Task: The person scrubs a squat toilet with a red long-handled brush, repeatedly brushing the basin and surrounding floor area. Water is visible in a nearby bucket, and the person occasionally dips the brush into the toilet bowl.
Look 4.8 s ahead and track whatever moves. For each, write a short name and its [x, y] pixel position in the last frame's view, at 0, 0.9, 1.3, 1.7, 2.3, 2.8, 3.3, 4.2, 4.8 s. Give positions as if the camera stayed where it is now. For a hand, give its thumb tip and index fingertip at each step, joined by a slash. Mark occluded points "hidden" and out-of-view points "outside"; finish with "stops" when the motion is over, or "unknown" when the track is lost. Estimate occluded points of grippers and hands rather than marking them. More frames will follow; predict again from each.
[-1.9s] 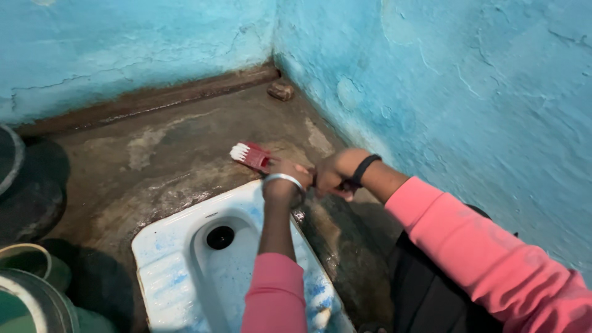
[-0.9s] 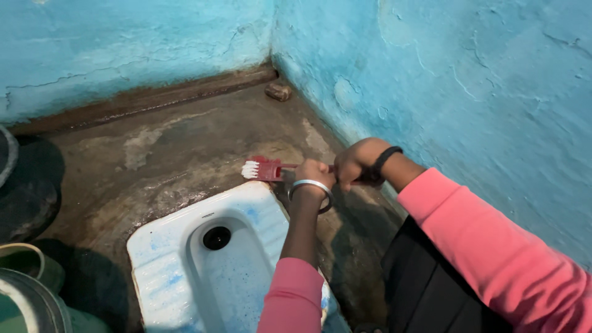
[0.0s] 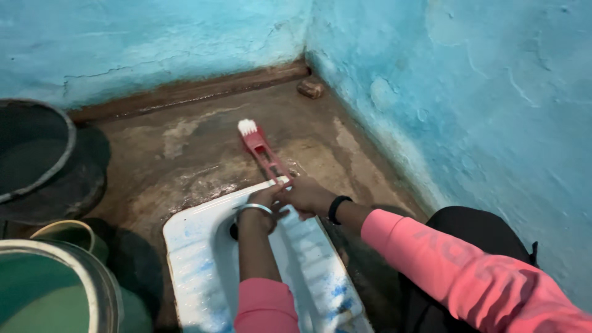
red long-handled toilet brush: [270, 164] [265, 160] [257, 162] [244, 163] [231, 166] [207, 158] [235, 156] [261, 154] [253, 156]
left hand: [283, 186]/[286, 188] [272, 186]/[275, 185] [267, 186]/[271, 185] [263, 187]/[267, 185] [249, 188]/[254, 187] [240, 181]/[250, 182] [240, 179]/[238, 185] [255, 191]/[254, 184] [255, 190]/[248, 181]
right hand: [279, 198]/[286, 206] [267, 199]/[267, 202] [258, 194]/[269, 195] [258, 198]/[272, 194] [246, 199]/[255, 196] [228, 183]/[232, 185] [243, 181]/[245, 183] [258, 188]/[266, 168] [254, 187]/[259, 174]

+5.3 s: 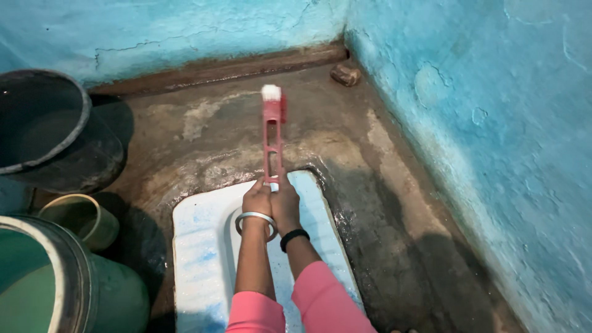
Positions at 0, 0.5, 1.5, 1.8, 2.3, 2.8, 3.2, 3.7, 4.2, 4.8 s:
red long-handled toilet brush: [273, 148] [284, 152] [264, 157] [221, 169] [224, 169] [240, 162] [263, 154] [255, 153] [260, 156] [247, 160]
left hand: [267, 185]/[266, 174] [276, 191]/[277, 180] [266, 201]/[268, 191] [244, 202]/[235, 197] [245, 206]/[227, 200] [258, 200]/[248, 187] [268, 195]/[260, 176] [269, 191]/[254, 175] [274, 197]/[260, 179] [261, 189]/[262, 188]
right hand: [266, 188]/[277, 169] [279, 189]/[289, 175] [264, 197]/[268, 180] [245, 189]/[233, 188] [249, 184]/[238, 201] [263, 180]/[247, 196] [275, 177]/[261, 189] [268, 191]/[266, 180] [278, 198]/[275, 175] [265, 196]/[266, 176]

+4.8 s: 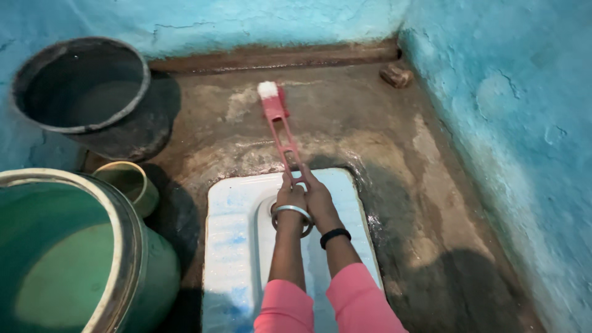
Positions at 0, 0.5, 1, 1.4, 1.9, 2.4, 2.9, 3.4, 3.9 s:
red long-handled toilet brush: [287, 147] [279, 147] [281, 150] [295, 148] [319, 152] [313, 152] [323, 155] [329, 156] [331, 159]
left hand: [295, 179]/[295, 177] [297, 187]/[287, 173] [294, 191]/[284, 178] [296, 192]/[291, 178] [305, 193]/[310, 183] [305, 193]/[303, 177] [314, 195]/[311, 179] [323, 196]/[319, 184] [321, 200]/[318, 184]
right hand: [301, 185]/[303, 166] [304, 174]/[296, 170] [305, 171]/[292, 175] [311, 173]/[294, 180] [319, 191]/[307, 190] [310, 195]/[305, 196] [316, 198]/[314, 196] [326, 199]/[318, 197] [319, 203]/[320, 204]

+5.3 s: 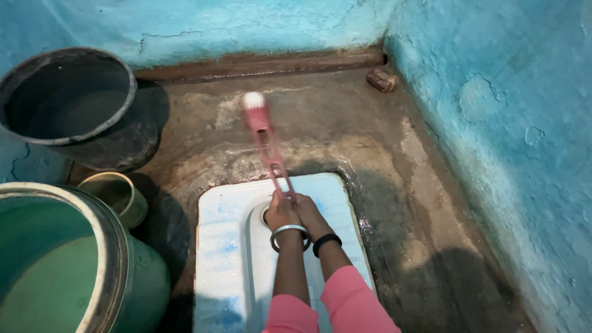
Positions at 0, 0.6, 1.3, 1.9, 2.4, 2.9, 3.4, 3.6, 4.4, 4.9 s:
red long-handled toilet brush: [273, 159] [257, 156] [247, 163] [261, 159] [257, 160] [249, 160] [267, 157] [255, 164] [281, 158] [280, 162]
left hand: [287, 200]/[284, 188] [274, 197]/[273, 191] [270, 199]/[271, 191] [279, 197]/[278, 189] [278, 196]/[273, 186] [272, 198]/[261, 183] [278, 195]/[264, 182] [275, 197]/[262, 186] [283, 198]/[275, 181] [284, 203]/[277, 185]
right hand: [285, 200]/[281, 200] [271, 198]/[267, 200] [266, 204]/[267, 208] [279, 201]/[277, 204] [276, 200]/[275, 204] [270, 199]/[268, 203] [279, 200]/[276, 203] [279, 200]/[276, 205] [283, 203]/[281, 206] [282, 206]/[280, 209]

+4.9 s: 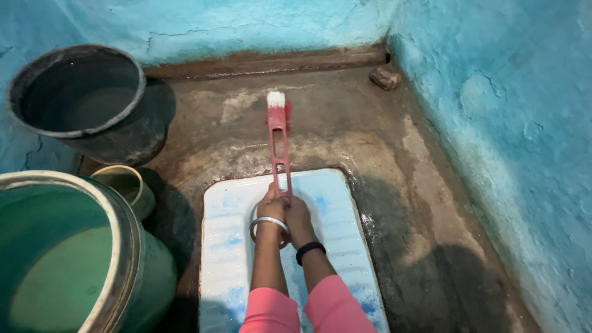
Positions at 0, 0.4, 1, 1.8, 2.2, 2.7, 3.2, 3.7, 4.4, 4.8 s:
red long-handled toilet brush: [280, 159] [274, 158] [254, 154] [308, 151] [239, 165] [269, 154] [277, 155] [269, 158] [292, 156] [237, 168]
left hand: [286, 199]/[278, 181] [292, 191]/[283, 174] [262, 176]/[267, 175] [291, 182]/[296, 176] [256, 198]/[264, 193] [262, 188]/[272, 185] [271, 187]/[277, 183] [274, 191]/[279, 188] [282, 189]/[284, 182] [254, 195]/[256, 188]
right hand: [283, 202]/[281, 204] [287, 198]/[285, 202] [260, 187]/[260, 189] [292, 187]/[299, 189] [257, 198]/[260, 201] [264, 193]/[265, 196] [269, 196]/[274, 200] [274, 196]/[275, 203] [280, 197]/[284, 201] [262, 199]/[261, 204]

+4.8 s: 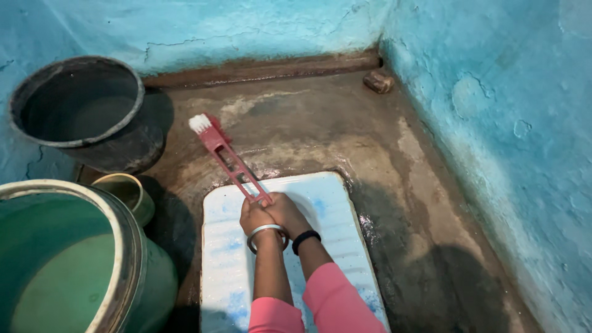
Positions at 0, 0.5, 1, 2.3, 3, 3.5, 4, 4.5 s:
red long-handled toilet brush: [236, 171] [266, 159] [268, 155] [284, 150] [273, 147] [268, 158] [254, 171] [271, 170]
left hand: [253, 198]/[255, 192] [266, 192]/[271, 187] [278, 181]/[282, 183] [285, 172]/[301, 180] [294, 177]/[302, 174] [278, 194]/[286, 197] [252, 212]/[273, 215] [274, 204]/[293, 213]
right hand: [260, 202]/[260, 207] [269, 197]/[269, 200] [280, 194]/[283, 197] [276, 178]/[283, 183] [270, 179]/[275, 179] [259, 186]/[266, 186] [246, 205]/[253, 211] [267, 203]/[273, 211]

